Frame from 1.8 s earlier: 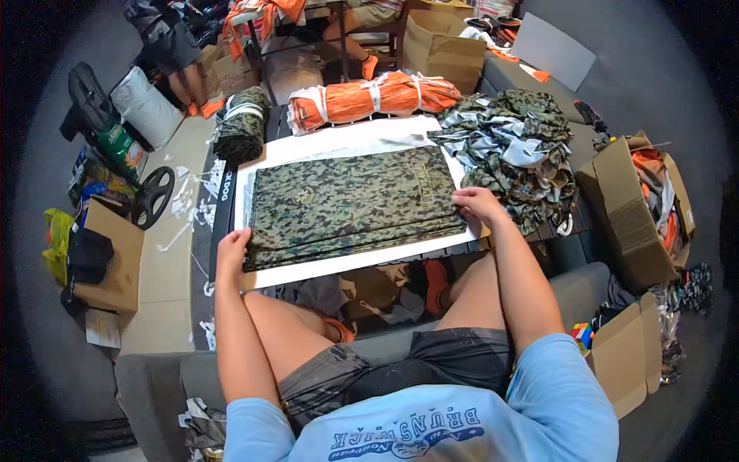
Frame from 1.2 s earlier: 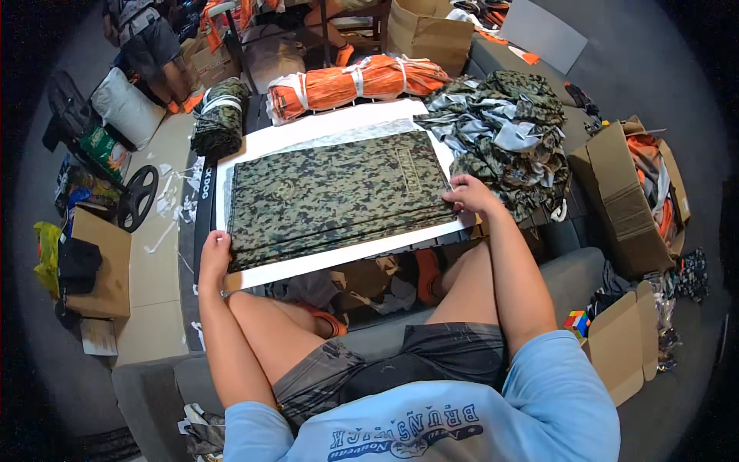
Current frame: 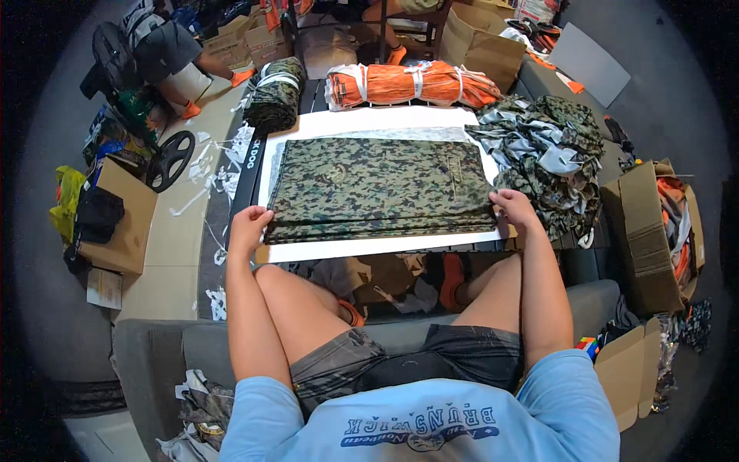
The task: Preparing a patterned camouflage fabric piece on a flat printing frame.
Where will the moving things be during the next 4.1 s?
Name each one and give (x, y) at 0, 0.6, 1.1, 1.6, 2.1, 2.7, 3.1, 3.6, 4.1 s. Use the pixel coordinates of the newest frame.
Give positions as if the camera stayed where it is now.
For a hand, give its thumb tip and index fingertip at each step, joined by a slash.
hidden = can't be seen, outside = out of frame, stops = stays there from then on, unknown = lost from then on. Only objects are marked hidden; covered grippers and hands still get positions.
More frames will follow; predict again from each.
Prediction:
camouflage fabric piece: (381, 182) (381, 185) (386, 178) (380, 181) (376, 176) (385, 180) (378, 78) (385, 104) (399, 200)
left hand: (269, 216)/(269, 217) (271, 227)/(272, 228) (267, 217)/(267, 211) (271, 229)/(269, 223) (265, 222)/(265, 221) (244, 196)/(250, 196) (202, 78)/(211, 87) (188, 79)/(201, 94) (250, 233)/(255, 237)
right hand: (494, 197)/(494, 203) (490, 196)/(493, 203) (492, 189)/(496, 198) (493, 203)/(499, 212) (496, 190)/(499, 201) (506, 176)/(503, 186) (538, 56)/(531, 67) (552, 53)/(545, 74) (501, 189)/(498, 199)

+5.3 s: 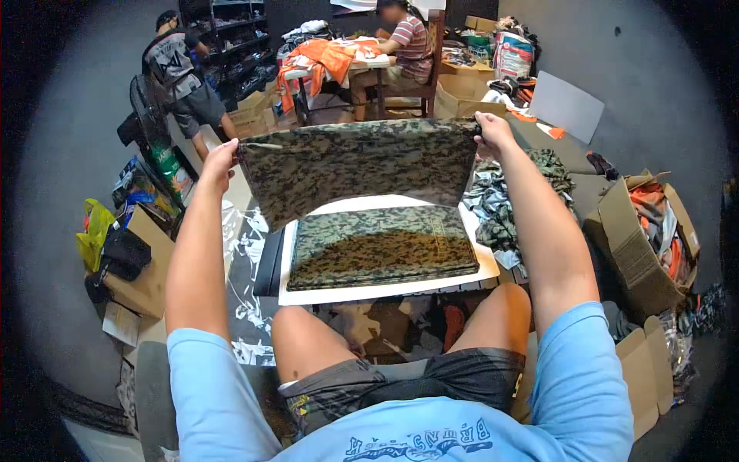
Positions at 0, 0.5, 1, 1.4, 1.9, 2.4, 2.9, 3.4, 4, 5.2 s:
camouflage fabric piece: (360, 162) (388, 218) (387, 236) (390, 239) (394, 235) (396, 241) (396, 241) (397, 241) (397, 242) (390, 245)
left hand: (229, 160)/(234, 162) (286, 244)/(290, 245) (298, 267)/(301, 262) (303, 274)/(307, 268) (302, 261)/(302, 259) (305, 271)/(305, 271) (303, 273)/(303, 272) (303, 273)/(303, 272) (304, 272)/(304, 272) (346, 236)/(332, 225)
right hand: (480, 115)/(476, 119) (482, 213)/(479, 213) (476, 253)/(473, 248) (478, 260)/(473, 253) (480, 249)/(481, 246) (488, 260)/(489, 258) (488, 262)/(488, 260) (489, 261)/(489, 259) (487, 261)/(489, 262) (447, 212)/(458, 202)

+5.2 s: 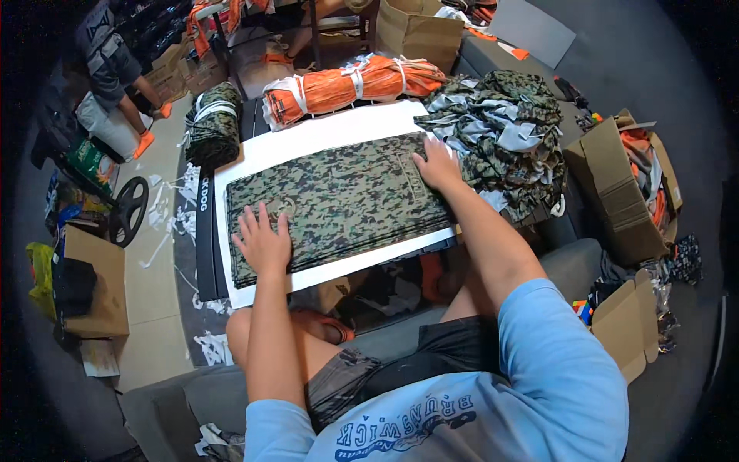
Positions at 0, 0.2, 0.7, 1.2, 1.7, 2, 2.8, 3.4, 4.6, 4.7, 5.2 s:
camouflage fabric piece: hidden hidden hidden hidden hidden hidden hidden hidden (537, 95) (530, 94) (560, 67)
right hand: (414, 157)/(426, 141) (408, 152)/(421, 135) (424, 200)/(421, 180) (470, 201)/(464, 192) (483, 169)/(479, 165) (478, 165)/(473, 161) (487, 183)/(481, 180) (457, 225)/(453, 203) (552, 109)/(556, 98) (548, 112)/(549, 104) (611, 40)/(608, 36)

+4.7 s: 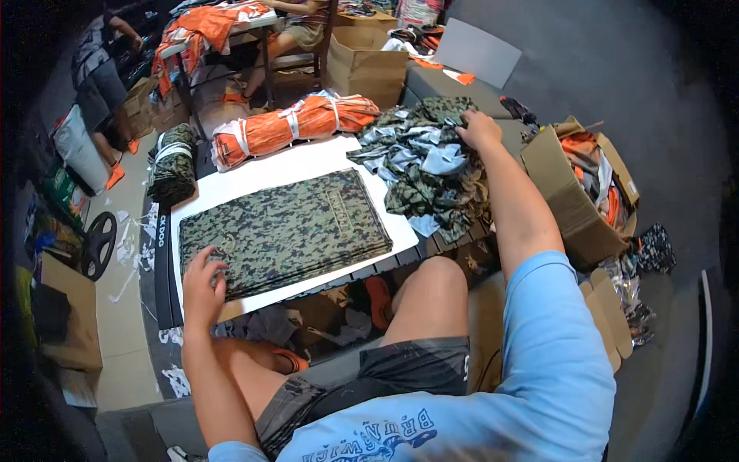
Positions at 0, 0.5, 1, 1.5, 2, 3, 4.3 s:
camouflage fabric piece: (445, 113) (467, 80) (353, 162) (309, 335) (285, 253) (308, 290) (296, 307)
left hand: (217, 279)/(221, 270) (205, 266)/(209, 257) (207, 283)/(211, 271) (272, 315)/(288, 318) (229, 256)/(250, 251) (298, 275)/(300, 273) (277, 284)/(281, 275)
right hand: (464, 128)/(466, 120) (518, 39)/(517, 35) outside (368, 221)/(352, 215) (354, 201)/(347, 196) (303, 262)/(300, 258) (286, 283)/(284, 277)

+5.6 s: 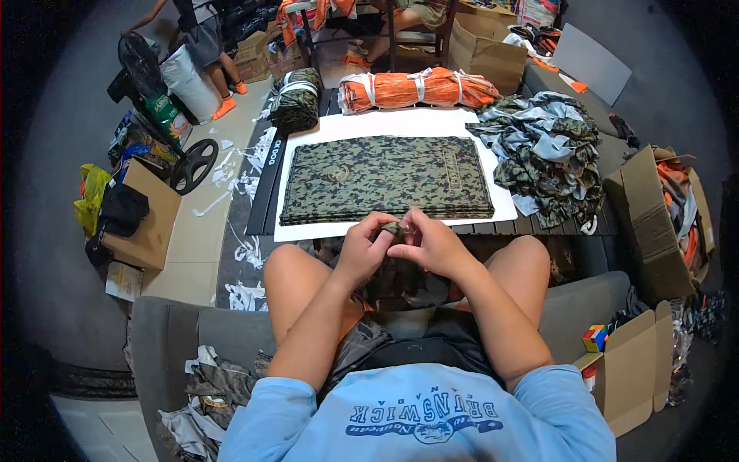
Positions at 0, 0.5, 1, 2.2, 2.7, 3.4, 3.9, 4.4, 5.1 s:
camouflage fabric piece: (396, 275) (401, 247) (401, 221) (415, 269) (379, 326) outside outside (306, 375) (328, 350)
left hand: (390, 233)/(398, 224) (393, 210)/(397, 206) (365, 179)/(370, 174) (394, 260)/(387, 268) (311, 278)/(356, 258) unknown
right hand: (398, 244)/(410, 240) (408, 219)/(418, 219) (419, 222)/(423, 219) (421, 246)/(418, 233) (444, 303)/(433, 299) (407, 443)/(366, 407) (372, 448)/(330, 430) (587, 277)/(550, 269) (507, 288)/(489, 272)

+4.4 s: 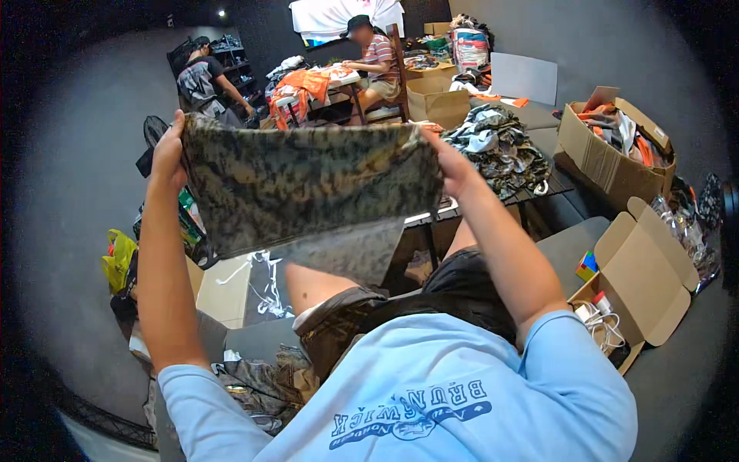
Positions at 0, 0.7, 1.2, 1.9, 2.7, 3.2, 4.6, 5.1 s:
camouflage fabric piece: (309, 185) (325, 235) (324, 271) (315, 206) (315, 187) (365, 253) (353, 120) (362, 158)
left hand: (183, 111)/(204, 118) (222, 256)/(235, 254) (312, 234)/(316, 209) (226, 124)/(228, 126) (213, 154)/(207, 158) (256, 294)/(254, 296) (269, 155)/(270, 150) (289, 201)/(289, 199)
right hand: (420, 131)/(404, 139) (422, 186)/(412, 187) (317, 229)/(317, 227) (368, 107)/(369, 100) (385, 71)/(376, 74) (492, 190)/(481, 185) (435, 117)/(436, 120) (437, 156)/(435, 160)

